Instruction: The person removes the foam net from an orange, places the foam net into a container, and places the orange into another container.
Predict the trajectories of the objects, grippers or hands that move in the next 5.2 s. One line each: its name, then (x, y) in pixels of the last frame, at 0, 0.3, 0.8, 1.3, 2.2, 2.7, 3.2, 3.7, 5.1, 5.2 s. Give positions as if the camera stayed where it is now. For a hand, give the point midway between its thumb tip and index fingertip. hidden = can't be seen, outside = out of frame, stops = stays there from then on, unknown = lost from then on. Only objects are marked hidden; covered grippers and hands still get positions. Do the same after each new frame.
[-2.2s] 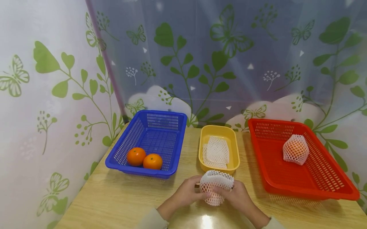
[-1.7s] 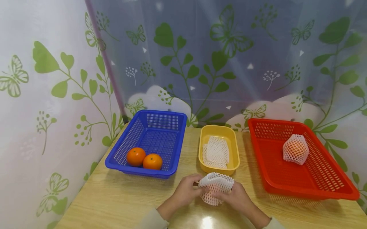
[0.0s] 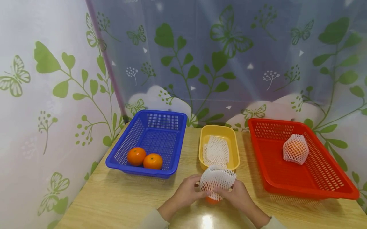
white foam net: (217, 182) (218, 181) (217, 178) (217, 175) (223, 171) (220, 157) (219, 149) (221, 144) (216, 151) (216, 151)
right hand: (213, 179) (212, 180) (213, 182) (214, 180) (220, 170) (225, 160) (227, 148) (229, 142) (218, 149) (218, 150)

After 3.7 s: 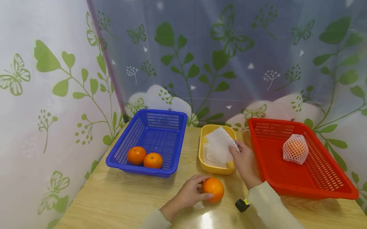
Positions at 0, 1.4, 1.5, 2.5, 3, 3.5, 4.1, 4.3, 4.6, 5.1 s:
orange: (213, 190) (213, 190) (213, 190) (211, 191) (205, 181) (194, 164) (165, 142) (157, 139) (149, 135) (146, 130)
white foam net: (221, 144) (216, 150) (216, 150) (214, 149) (220, 149) stops
left hand: (210, 182) (212, 183) (212, 184) (211, 184) (202, 170) (190, 155) (164, 137) (156, 134) (149, 129) (149, 123)
right hand: (229, 142) (218, 149) (218, 150) (208, 147) (204, 148) (194, 153) (178, 154) (176, 155) (174, 157) (174, 157)

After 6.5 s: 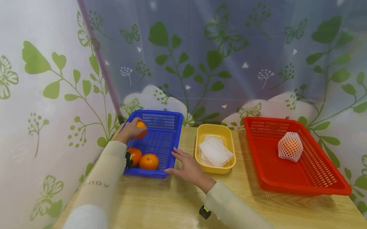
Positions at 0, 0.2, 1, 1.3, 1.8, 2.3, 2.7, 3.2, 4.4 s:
orange: (139, 130) (139, 132) (142, 143) (144, 145) (142, 144) stops
left hand: (146, 125) (146, 128) (146, 137) (146, 139) (145, 140) (147, 137) (153, 129) (168, 125) (217, 143)

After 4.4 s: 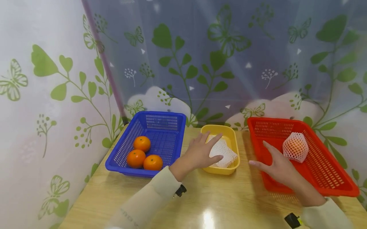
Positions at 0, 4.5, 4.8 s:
orange: (296, 147) (285, 150) (284, 149)
white foam net: (295, 148) (284, 151) (283, 150)
left hand: (220, 144) (267, 177) (267, 177)
right hand: (253, 149) (282, 145) (281, 143)

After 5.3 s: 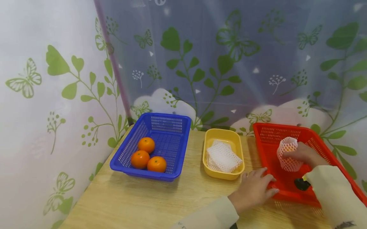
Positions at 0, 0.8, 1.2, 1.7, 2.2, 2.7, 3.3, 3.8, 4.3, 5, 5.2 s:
orange: (288, 156) (283, 156) (281, 158) (269, 158) (255, 156) (243, 160) (233, 167) (221, 178) (218, 188) (217, 192) (216, 191)
white foam net: (288, 157) (283, 157) (282, 158) (270, 159) (255, 158) (243, 161) (233, 169) (221, 181) (218, 191) stops
left hand: (273, 183) (271, 175) (265, 165) (256, 150) (242, 149) (235, 155) (224, 160) (216, 172) (215, 181) stops

